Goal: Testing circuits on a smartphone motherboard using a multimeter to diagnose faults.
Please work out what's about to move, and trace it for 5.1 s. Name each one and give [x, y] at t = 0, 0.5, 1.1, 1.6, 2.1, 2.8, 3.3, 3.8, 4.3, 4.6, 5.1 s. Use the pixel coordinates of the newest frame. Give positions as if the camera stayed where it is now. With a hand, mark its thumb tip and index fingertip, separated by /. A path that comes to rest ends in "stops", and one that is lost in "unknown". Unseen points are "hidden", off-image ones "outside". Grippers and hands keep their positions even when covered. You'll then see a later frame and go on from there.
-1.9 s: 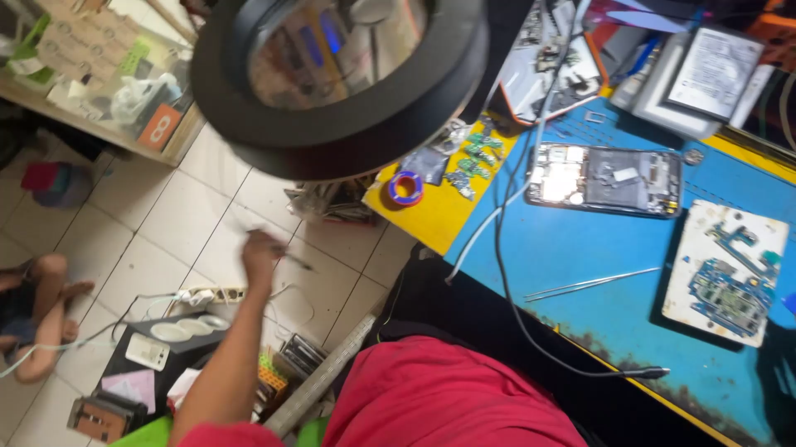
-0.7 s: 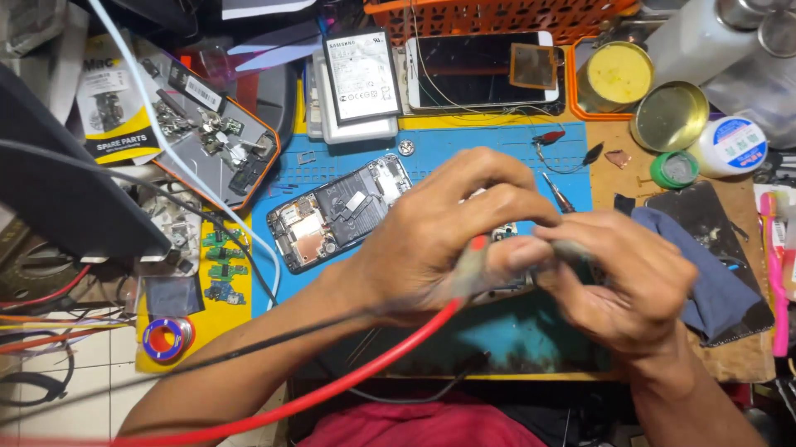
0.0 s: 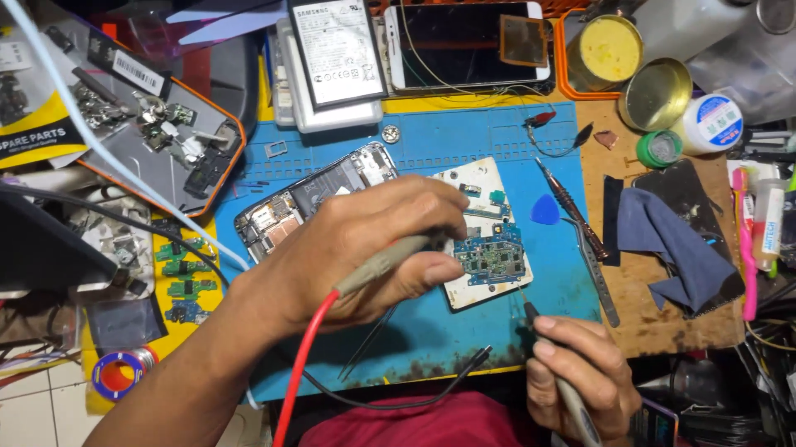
multimeter probe with red lead: [391, 258] [410, 353] [411, 340] [412, 331] [410, 328] [409, 328] [413, 338] [421, 352] [415, 377] [420, 385] [441, 388]
multimeter probe with black lead: [562, 379] [540, 381] [537, 381] [539, 379] [537, 377] [538, 377] [538, 378] [542, 382] [541, 382] [543, 383] [564, 380]
left hand: [455, 267]/[459, 236] [460, 330]/[466, 320] [451, 320]/[456, 312] [449, 311]/[451, 303] [444, 307]/[449, 299] [444, 306]/[442, 301] [451, 312]/[448, 306] [458, 327]/[457, 314] [459, 329]/[462, 316] [467, 333]/[463, 321] [471, 335]/[460, 331]
right hand: [535, 364]/[545, 351] [514, 358]/[516, 342] [512, 358]/[509, 342] [513, 357]/[510, 341] [511, 358]/[508, 341] [513, 359]/[510, 343] [513, 359]/[511, 346] [516, 363]/[516, 348] [519, 364]/[518, 349] [523, 365]/[520, 350] [545, 358]/[538, 342]

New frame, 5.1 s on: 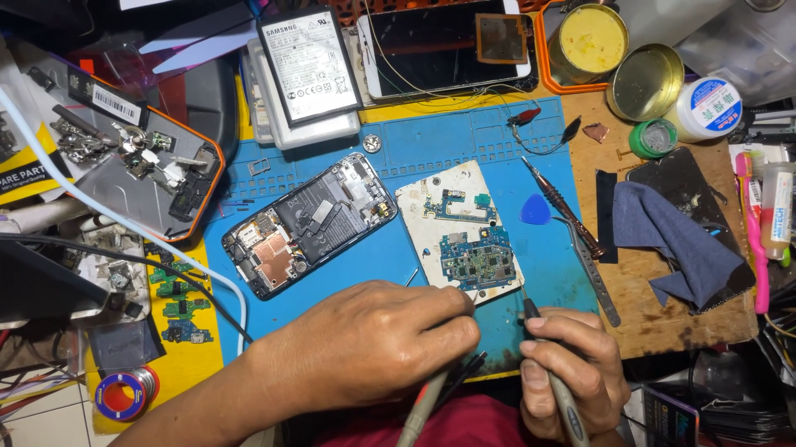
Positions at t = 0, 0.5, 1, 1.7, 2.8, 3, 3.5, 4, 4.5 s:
multimeter probe with red lead: [427, 400] [390, 374] [391, 367] [391, 354] [392, 343] [395, 345] [393, 308] [397, 302] [400, 304]
multimeter probe with black lead: [557, 386] [540, 386] [531, 384] [526, 379] [525, 376] [531, 374] [567, 375] [588, 371] [572, 350]
left hand: [457, 344]/[444, 340] [430, 324]/[421, 324] [433, 317]/[416, 316] [432, 313]/[421, 312] [440, 298]/[415, 299] [444, 292]/[417, 298] [442, 286]/[417, 286] stops
right hand: [536, 364]/[530, 347] [521, 373]/[516, 355] [514, 371]/[508, 351] [501, 363]/[494, 343] [499, 355]/[491, 338] [501, 349]/[504, 330] [517, 344]/[524, 327] [533, 333]/[539, 317] [509, 319]/[521, 301]

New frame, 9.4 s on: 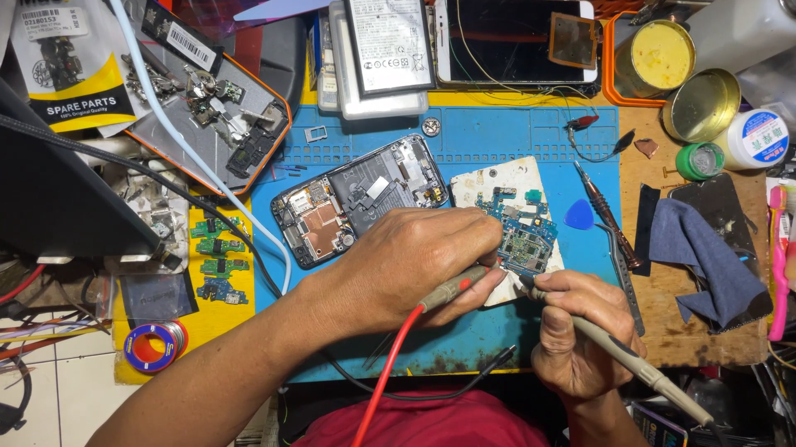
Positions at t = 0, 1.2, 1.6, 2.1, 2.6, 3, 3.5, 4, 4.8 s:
multimeter probe with red lead: [456, 284] [456, 284] [452, 276] [453, 277] [434, 259] [446, 275] [446, 277] stops
left hand: [500, 270]/[475, 263] [499, 272]/[476, 263] [499, 264]/[474, 258] [498, 264]/[473, 258] [481, 252]/[458, 248] [486, 268]/[463, 260] stops

